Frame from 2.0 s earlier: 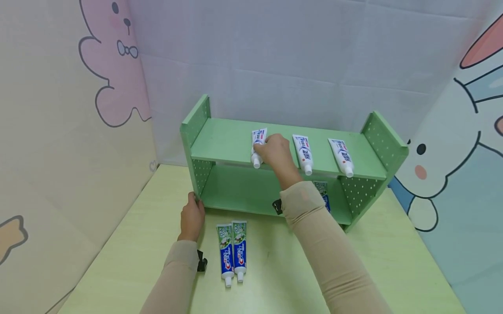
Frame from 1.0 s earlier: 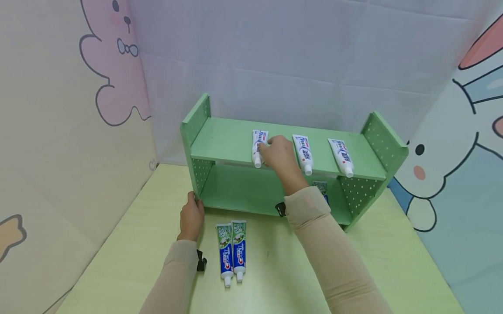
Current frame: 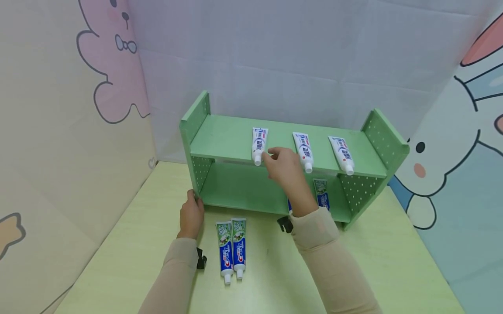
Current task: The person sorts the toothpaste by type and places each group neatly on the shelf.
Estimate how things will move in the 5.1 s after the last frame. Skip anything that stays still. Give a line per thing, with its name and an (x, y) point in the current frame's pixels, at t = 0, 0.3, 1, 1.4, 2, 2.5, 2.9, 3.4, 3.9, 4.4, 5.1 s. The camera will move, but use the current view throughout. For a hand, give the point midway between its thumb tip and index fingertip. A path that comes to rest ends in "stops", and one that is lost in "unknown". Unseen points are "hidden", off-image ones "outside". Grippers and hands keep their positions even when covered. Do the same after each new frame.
right hand: (263, 150) (262, 156) (260, 172) (257, 181) (254, 192) (251, 202) (249, 208) (247, 214) (246, 221) (246, 227) (245, 237)

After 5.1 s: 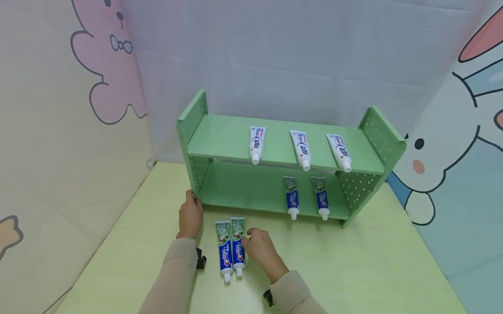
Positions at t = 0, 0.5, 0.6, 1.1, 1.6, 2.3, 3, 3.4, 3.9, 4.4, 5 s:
right hand: (243, 236) (242, 239) (242, 240) (241, 242) stops

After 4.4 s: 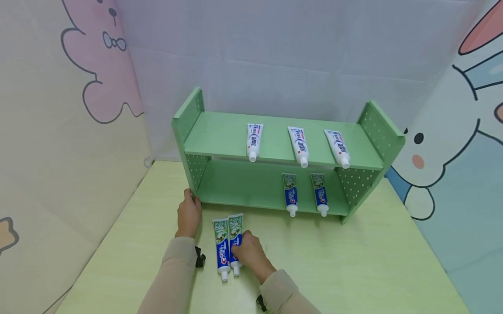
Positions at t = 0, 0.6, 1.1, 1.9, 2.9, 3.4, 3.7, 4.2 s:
green and blue toothpaste tube: (236, 243) (237, 244) (239, 244) (242, 244) (241, 241) (243, 237) (244, 235) (244, 232)
right hand: (237, 242) (238, 242) (239, 241) (243, 242) (242, 239) (243, 235) (244, 234) (246, 231)

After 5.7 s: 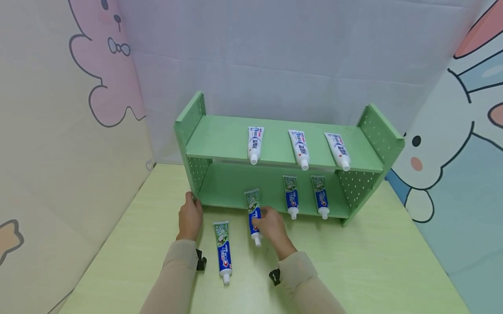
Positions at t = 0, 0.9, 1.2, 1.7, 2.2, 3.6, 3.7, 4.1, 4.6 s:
green and blue toothpaste tube: (255, 216) (256, 208) (255, 206) (255, 203) (256, 198) (257, 192) stops
right hand: (256, 214) (256, 206) (255, 203) (256, 200) (257, 196) (258, 189) (258, 189) (260, 188) (262, 187)

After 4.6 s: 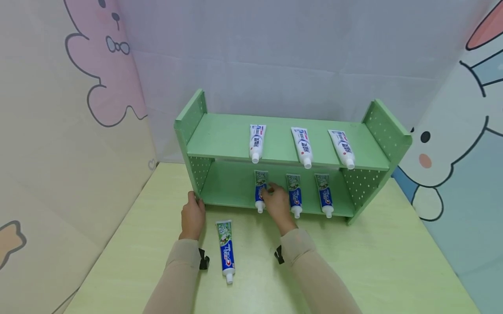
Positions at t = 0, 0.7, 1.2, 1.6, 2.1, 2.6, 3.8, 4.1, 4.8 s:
right hand: (264, 186) (253, 192) (246, 202) (241, 208) (235, 226) (232, 234) (228, 247) (228, 247) (224, 246)

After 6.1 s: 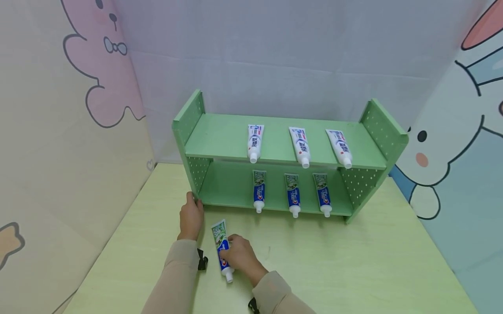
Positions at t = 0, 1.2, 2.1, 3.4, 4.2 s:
green and blue toothpaste tube: (223, 249) (228, 246) (229, 233) (231, 209) (228, 198)
right hand: (224, 247) (228, 243) (230, 230) (232, 206) (229, 193)

